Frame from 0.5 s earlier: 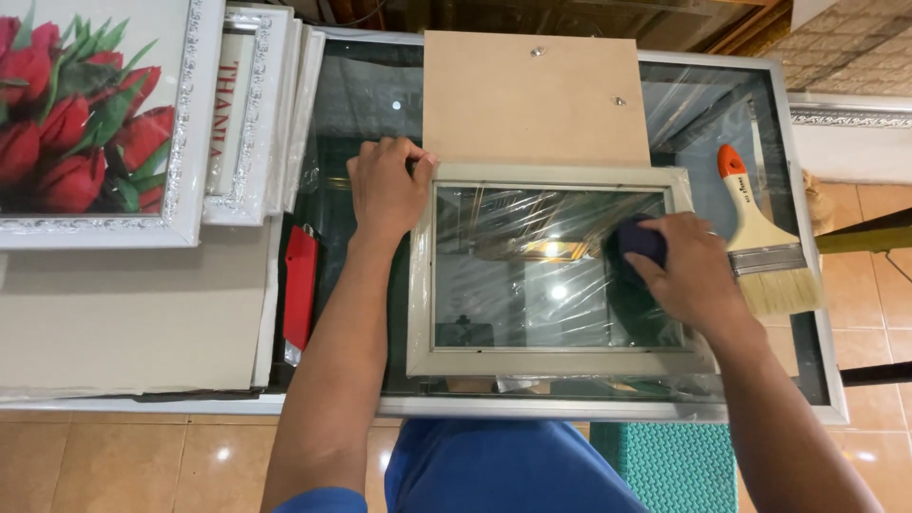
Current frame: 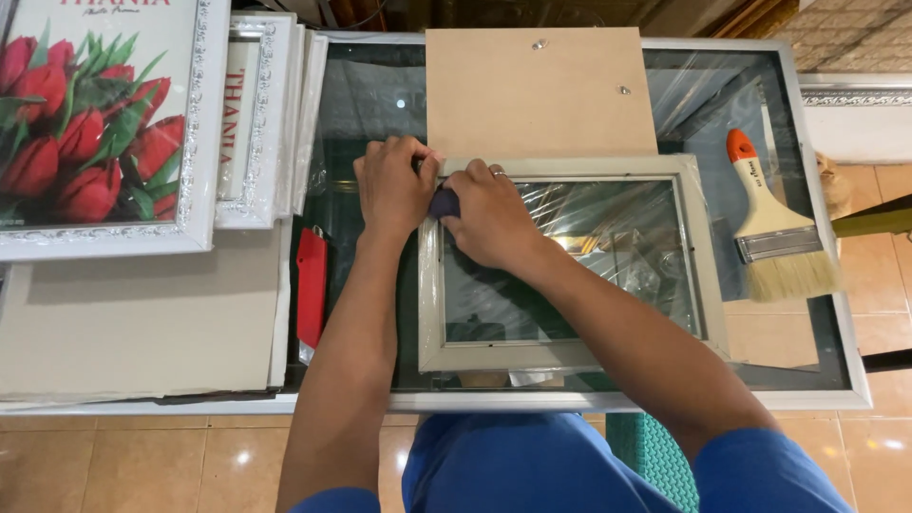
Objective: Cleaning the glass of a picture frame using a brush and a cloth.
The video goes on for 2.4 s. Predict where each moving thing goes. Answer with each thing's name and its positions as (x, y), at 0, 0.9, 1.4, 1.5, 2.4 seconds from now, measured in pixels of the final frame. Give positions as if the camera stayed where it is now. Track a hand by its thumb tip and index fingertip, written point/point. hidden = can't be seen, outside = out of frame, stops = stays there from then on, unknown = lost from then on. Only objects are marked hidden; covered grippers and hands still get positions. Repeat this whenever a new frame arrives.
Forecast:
dark blue cloth: (446, 204) (572, 216) (665, 325) (624, 316) (564, 291)
right hand: (447, 226)/(450, 187) (572, 230)/(574, 204) (676, 344)/(655, 310) (630, 338)/(613, 306) (562, 319)/(563, 277)

